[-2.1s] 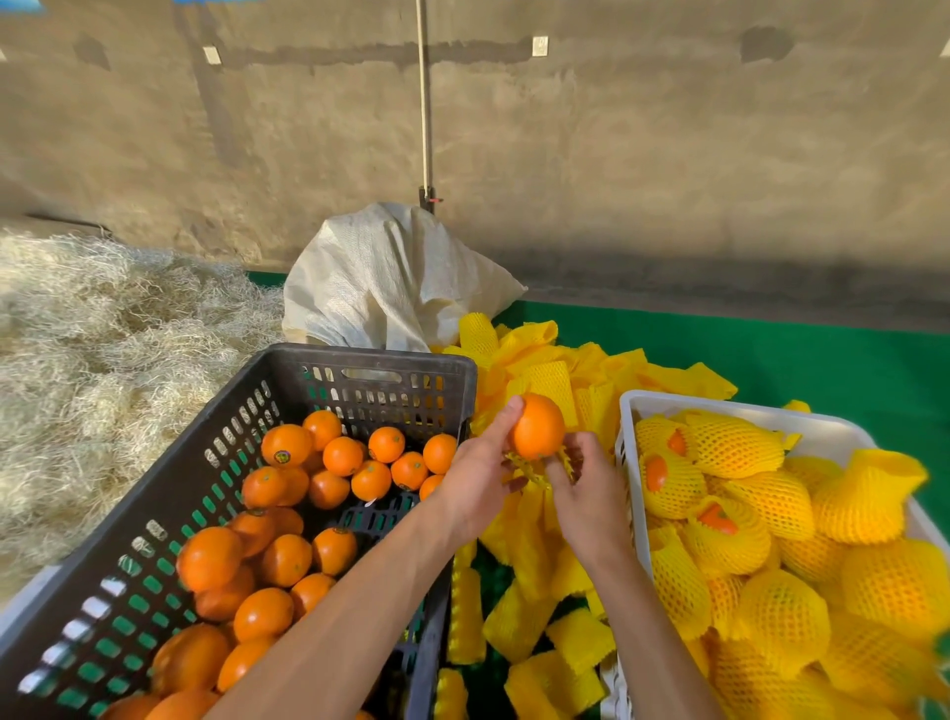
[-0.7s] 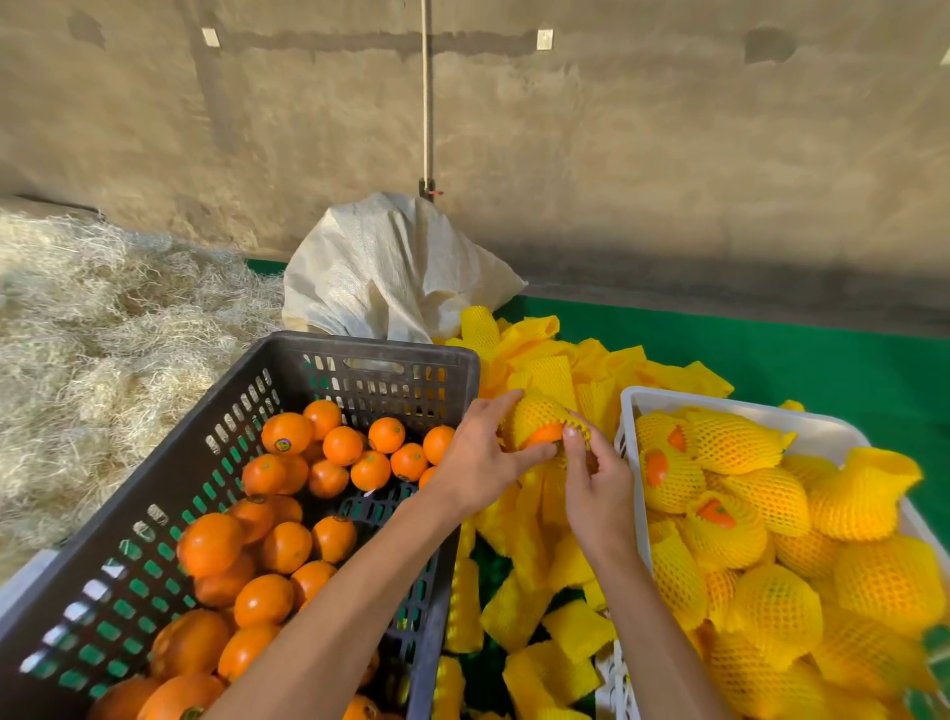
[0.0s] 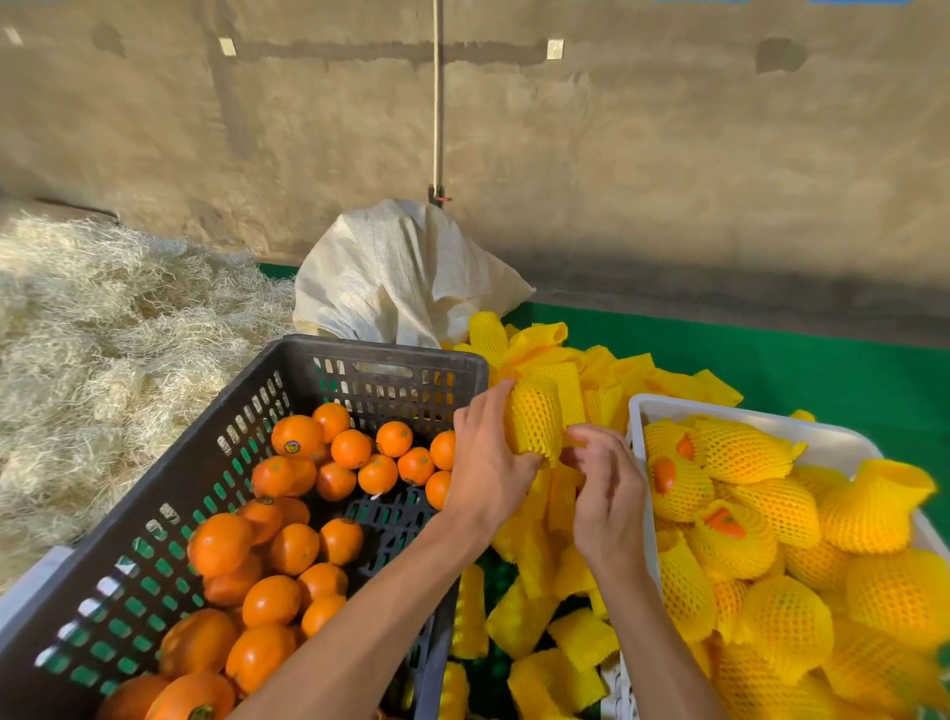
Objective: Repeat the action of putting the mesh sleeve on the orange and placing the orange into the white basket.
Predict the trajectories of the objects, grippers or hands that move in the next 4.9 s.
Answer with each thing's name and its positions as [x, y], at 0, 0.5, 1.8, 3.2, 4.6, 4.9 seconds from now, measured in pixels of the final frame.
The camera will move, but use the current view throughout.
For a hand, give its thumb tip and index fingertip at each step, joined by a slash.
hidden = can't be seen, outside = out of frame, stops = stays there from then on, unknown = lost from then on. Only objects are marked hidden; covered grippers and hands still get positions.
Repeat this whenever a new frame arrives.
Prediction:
orange: [534, 422] [666, 426] hidden hidden hidden hidden
yellow mesh sleeve: [534, 419] [664, 426] [750, 694] stops
orange: [340, 542] [340, 542] hidden [496, 407] [584, 433] [565, 421]
yellow mesh sleeve: hidden hidden [523, 589] [536, 423] [594, 461] [576, 450]
left hand: [532, 455]/[508, 380] [514, 413]/[519, 382] [365, 534]/[357, 517] [462, 387]/[525, 404] [580, 429]/[575, 438] [546, 411]/[549, 416]
right hand: [594, 438]/[570, 428] [694, 419]/[621, 404] [525, 582]/[530, 573] [540, 443]/[552, 402] [574, 451]/[582, 437] [568, 444]/[571, 429]

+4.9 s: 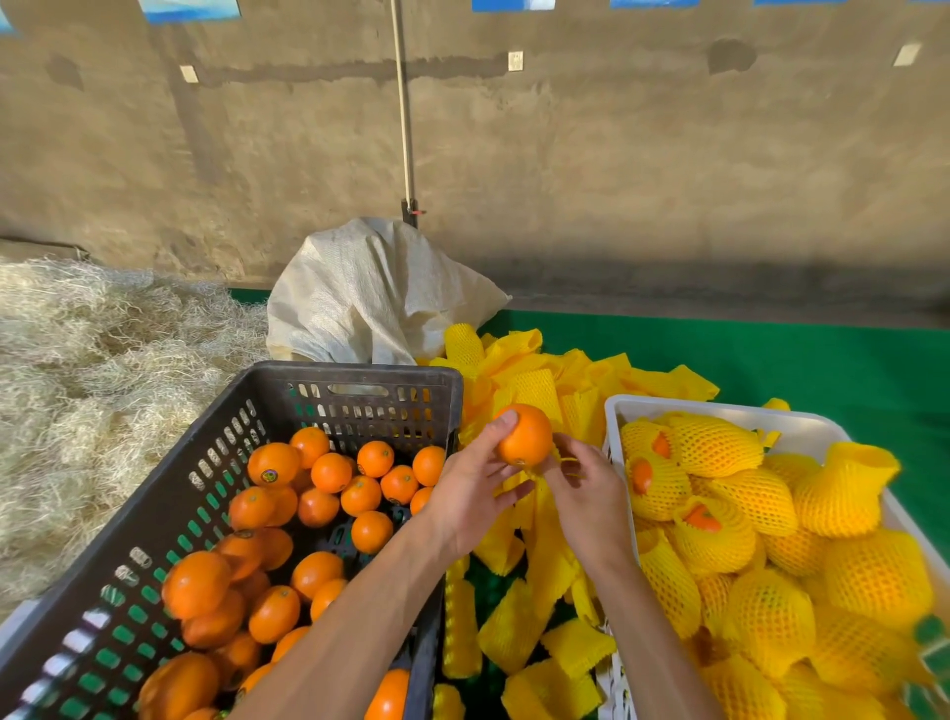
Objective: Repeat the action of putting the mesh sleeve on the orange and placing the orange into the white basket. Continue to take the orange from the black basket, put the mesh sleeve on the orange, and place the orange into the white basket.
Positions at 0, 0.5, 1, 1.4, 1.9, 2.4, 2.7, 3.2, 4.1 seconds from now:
orange: [522, 435] [518, 442] [511, 449] [509, 441] [508, 442] [499, 431] [512, 437] [522, 429] [728, 452]
yellow mesh sleeve: [552, 457] [539, 427] [523, 431] [508, 423] [512, 420] [500, 416] [516, 423] [523, 419] [737, 457]
left hand: [517, 422]/[523, 426] [555, 446]/[486, 397] [536, 441]/[506, 412] [539, 445]/[486, 415] [535, 452]/[481, 420] [529, 443]/[479, 401] [529, 460]/[486, 394] [516, 454]/[491, 406] [416, 420]/[417, 413]
right hand: [544, 452]/[546, 437] [565, 444]/[566, 433] [540, 459]/[546, 427] [553, 457]/[551, 438] [526, 458]/[539, 429] [539, 462]/[517, 461] [532, 468]/[541, 424] [560, 462]/[563, 422] [683, 427]/[634, 406]

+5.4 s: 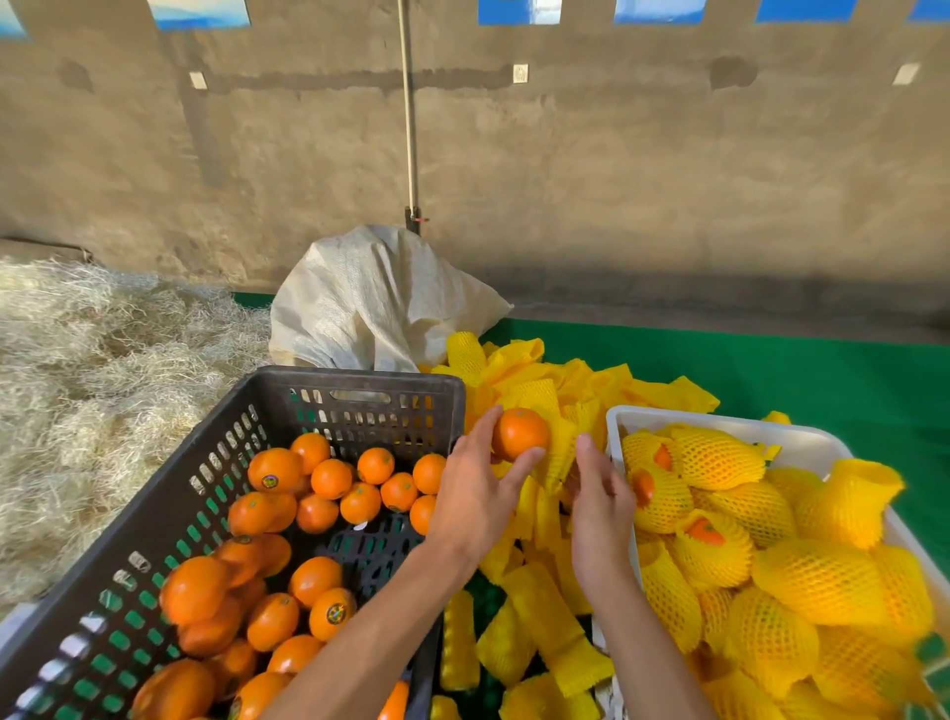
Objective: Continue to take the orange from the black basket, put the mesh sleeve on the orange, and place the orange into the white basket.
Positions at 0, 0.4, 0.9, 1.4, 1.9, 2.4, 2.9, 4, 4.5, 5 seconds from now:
orange: [521, 435] [510, 439] [485, 435] [532, 457] [538, 463] [509, 453] [513, 458] hidden hidden hidden
yellow mesh sleeve: [555, 450] [547, 446] [569, 474] [570, 478] [566, 474] [525, 452] [520, 458] [774, 514] stops
orange: [332, 613] [332, 613] [332, 613] [332, 613] [332, 613] [332, 613] [332, 613] [332, 613] [319, 603] [405, 426]
yellow mesh sleeve: [539, 604] [539, 604] [539, 604] [539, 604] [539, 604] [539, 604] [539, 604] [539, 604] [514, 613] [512, 495]
left hand: [540, 447]/[498, 397] [511, 437]/[495, 406] [476, 404]/[517, 436] [544, 449]/[532, 439] [540, 442]/[544, 453] [536, 459]/[488, 431] [507, 477]/[499, 409] [386, 613]/[384, 552] [365, 594]/[365, 566] [443, 422]/[408, 394]
right hand: [577, 441]/[567, 440] [555, 456]/[557, 434] [585, 469]/[567, 473] [565, 475]/[576, 470] [566, 464]/[561, 450] [534, 468]/[543, 454] [547, 441]/[523, 449] [534, 603]/[537, 594] [535, 641]/[531, 622] [529, 476]/[532, 482]

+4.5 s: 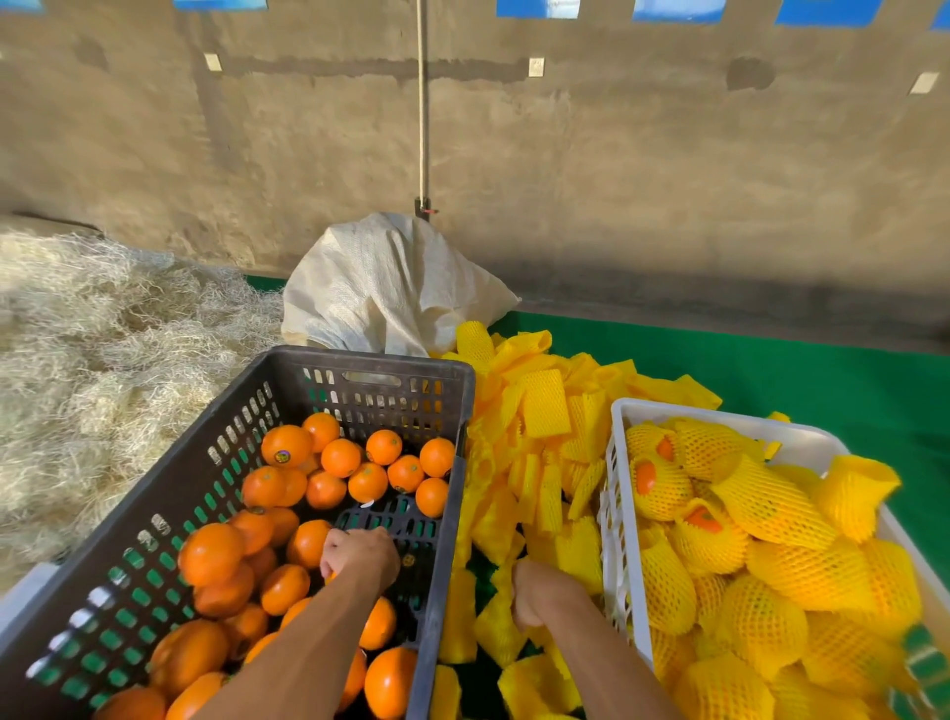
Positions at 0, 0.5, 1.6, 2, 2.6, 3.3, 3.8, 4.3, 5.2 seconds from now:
orange: [335, 566] [431, 395] [562, 444] [562, 451] [526, 436] [518, 439] [519, 445] [511, 428] [784, 665]
yellow mesh sleeve: [517, 588] [523, 473] [544, 472] [576, 471] [557, 456] [532, 433] [525, 428] [515, 421] [816, 707]
left hand: [371, 568]/[371, 543] [455, 404]/[422, 376] [547, 427]/[553, 434] [562, 439]/[554, 450] [532, 425]/[534, 421] [549, 443]/[503, 398] [521, 439]/[519, 407] [517, 437]/[508, 384] [420, 558]/[410, 568]
right hand: [534, 619]/[530, 602] [536, 460]/[538, 466] [546, 468]/[551, 472] [578, 444]/[567, 442] [542, 453]/[553, 432] [548, 445]/[555, 436] [539, 457]/[548, 421] [544, 452]/[542, 423] [523, 479]/[532, 473]

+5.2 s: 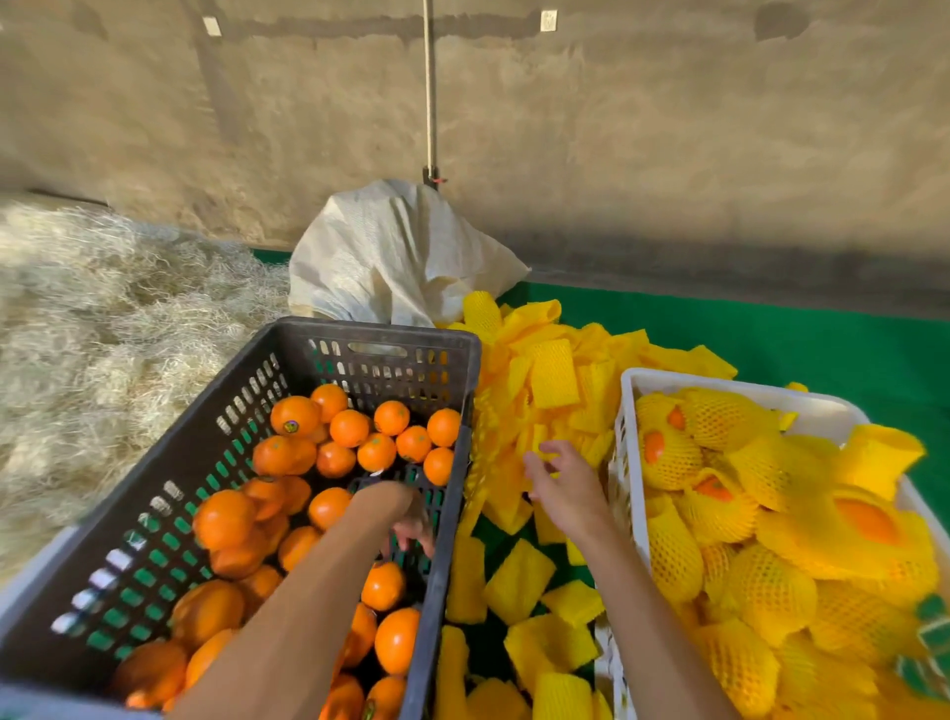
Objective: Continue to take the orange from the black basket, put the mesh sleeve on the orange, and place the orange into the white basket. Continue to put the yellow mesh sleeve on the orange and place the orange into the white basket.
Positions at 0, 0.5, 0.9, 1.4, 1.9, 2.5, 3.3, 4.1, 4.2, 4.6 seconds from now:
orange: hidden [402, 512] [436, 380] [515, 394] [559, 452] [544, 446] [525, 407] hidden hidden hidden
yellow mesh sleeve: [518, 582] [500, 600] [516, 541] [541, 448] [571, 434] [578, 422] [542, 387] [733, 592] stops
orange: [330, 508] [330, 508] [330, 508] [330, 508] [330, 508] [330, 508] [330, 508] [315, 507] [318, 503] [358, 463]
left hand: [426, 525]/[417, 536] [408, 504]/[401, 487] [463, 378]/[416, 355] [534, 398]/[518, 386] [566, 440]/[566, 444] [557, 461]/[546, 445] [500, 434]/[523, 387] [366, 523]/[349, 486] [351, 515]/[338, 486] [375, 504]/[357, 482]
right hand: [529, 449]/[538, 444] [489, 611]/[507, 538] [518, 580]/[513, 567] [551, 432]/[546, 446] [541, 459]/[542, 443] [575, 406]/[576, 444] [570, 400]/[544, 408] [661, 392]/[662, 381] [572, 406]/[576, 400] [476, 540]/[491, 467]

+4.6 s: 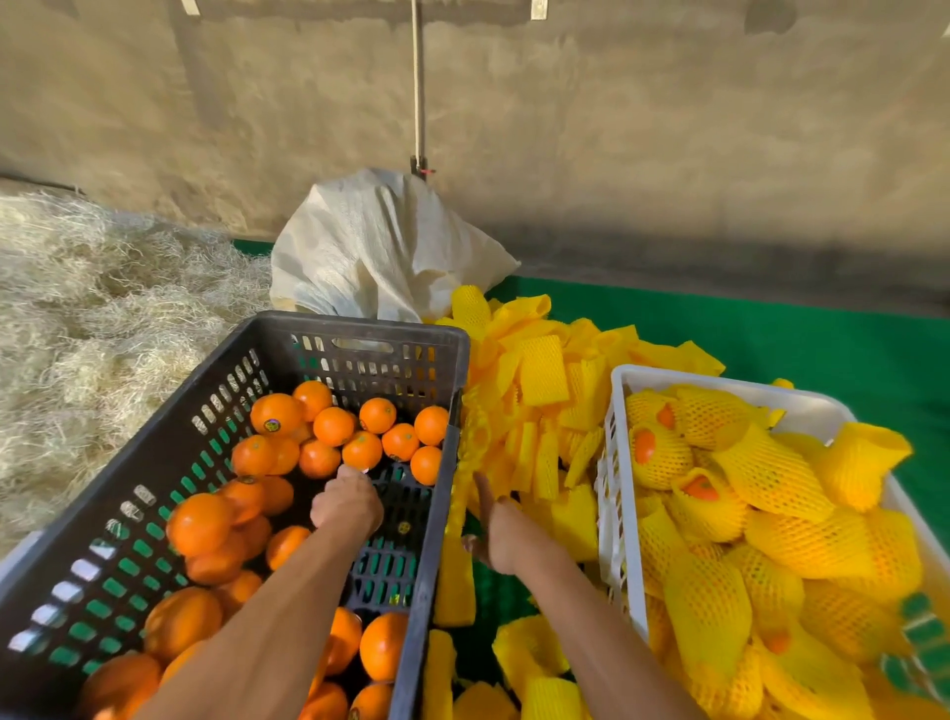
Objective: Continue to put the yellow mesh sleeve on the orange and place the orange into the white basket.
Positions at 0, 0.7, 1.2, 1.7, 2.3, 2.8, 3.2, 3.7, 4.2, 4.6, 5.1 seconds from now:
orange: [342, 464] [444, 366] [517, 384] [548, 425] [551, 429] [521, 396] [542, 427] [502, 398] [531, 417] [498, 385] [536, 418]
yellow mesh sleeve: hidden [464, 511] [541, 417] [564, 452] [563, 443] [562, 435] [572, 416] [527, 408] [534, 394] [498, 368] [537, 403]
left hand: [361, 504]/[342, 481] [465, 391]/[440, 337] [509, 373]/[521, 375] [541, 403]/[546, 403] [540, 411]/[551, 413] [513, 372]/[517, 377] [553, 414]/[550, 400] [530, 375]/[505, 375] [550, 432]/[507, 392] [525, 396]/[478, 357] [564, 436]/[529, 371]
right hand: [465, 540]/[480, 466] [458, 488]/[468, 491] [562, 403]/[538, 418] [518, 441]/[551, 420] [535, 450]/[551, 437] [553, 431]/[557, 443] [589, 400]/[589, 435] [526, 432]/[548, 426] [566, 426]/[560, 395] [534, 425]/[538, 397] [555, 434]/[566, 392]

